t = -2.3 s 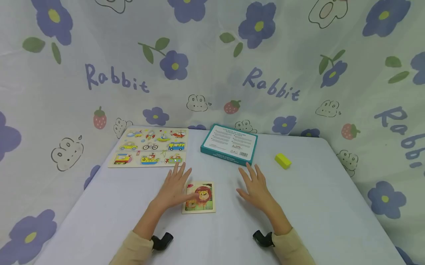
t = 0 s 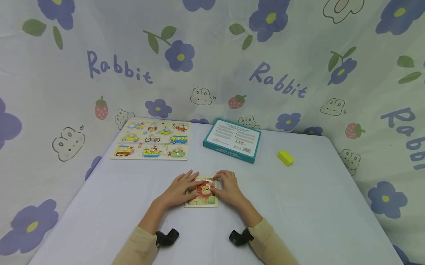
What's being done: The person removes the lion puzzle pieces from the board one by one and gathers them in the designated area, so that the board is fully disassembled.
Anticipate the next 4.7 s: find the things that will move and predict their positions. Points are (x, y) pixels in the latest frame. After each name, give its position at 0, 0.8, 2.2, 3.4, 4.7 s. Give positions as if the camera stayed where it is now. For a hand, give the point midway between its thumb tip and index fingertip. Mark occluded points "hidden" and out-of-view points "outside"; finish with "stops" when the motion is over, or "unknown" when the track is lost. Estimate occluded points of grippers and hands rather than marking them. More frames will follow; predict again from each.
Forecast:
dark green and red corner puzzle piece: (211, 182) (210, 181) (229, 179) (247, 181) (249, 182)
right hand: (208, 186) (208, 186) (228, 180) (248, 182) (249, 182)

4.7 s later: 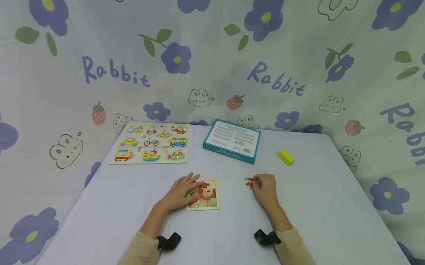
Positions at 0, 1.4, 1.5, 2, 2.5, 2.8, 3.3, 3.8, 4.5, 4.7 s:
cream puzzle piece with red mane: (204, 185) (204, 185) (204, 185) (204, 185) (204, 185) (204, 185) (203, 185) (204, 185) (206, 182) (210, 179)
right hand: (250, 183) (225, 191) (223, 191) (212, 193) (205, 191) (203, 190) (204, 190) (204, 190) (209, 184) (212, 181)

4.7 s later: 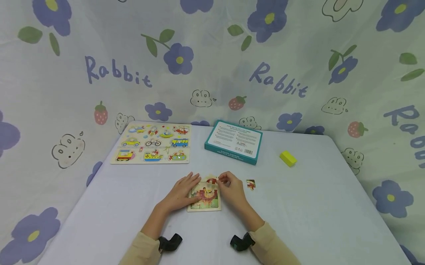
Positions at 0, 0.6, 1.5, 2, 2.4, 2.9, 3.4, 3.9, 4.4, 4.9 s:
cream puzzle piece with red mane: (212, 180) (222, 178) (235, 179) (237, 181) stops
right hand: (214, 182) (225, 178) (238, 181) (241, 181) (242, 181) (243, 181) (246, 180) (240, 182) stops

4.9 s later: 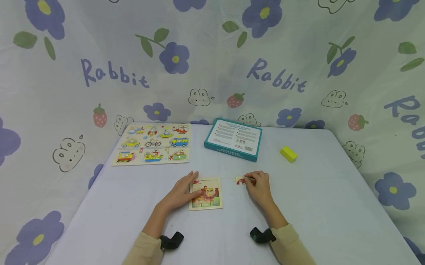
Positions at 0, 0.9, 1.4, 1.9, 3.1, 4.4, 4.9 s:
cream corner puzzle piece with pink mark: (197, 183) (197, 183) (197, 183) (197, 183) (196, 184) (200, 180) (207, 178)
right hand: (242, 180) (230, 185) (209, 189) (198, 190) (195, 190) (198, 186) (206, 184)

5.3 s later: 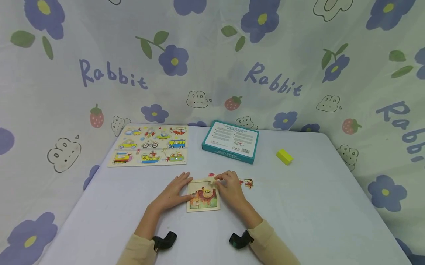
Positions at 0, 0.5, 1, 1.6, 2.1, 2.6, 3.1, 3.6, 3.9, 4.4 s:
cream corner puzzle piece with pink mark: (212, 177) (222, 178) stops
right hand: (211, 183) (221, 183) (224, 186) (224, 186) (223, 186) (212, 193) (206, 196) (204, 197) stops

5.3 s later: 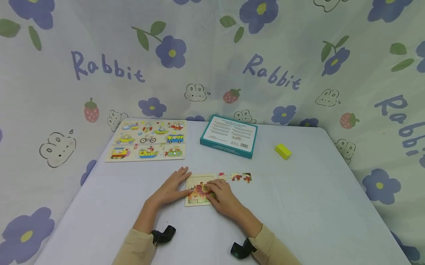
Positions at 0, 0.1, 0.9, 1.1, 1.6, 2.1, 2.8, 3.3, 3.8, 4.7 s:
puzzle piece with lion face and mane: (207, 188) (207, 188) (208, 188) (208, 188) (208, 188) (208, 188) (210, 187) (212, 186) (219, 184) (236, 185)
right hand: (201, 194) (201, 193) (204, 191) (205, 191) (206, 192) (206, 190) (207, 189) (209, 187) (215, 184) (232, 182)

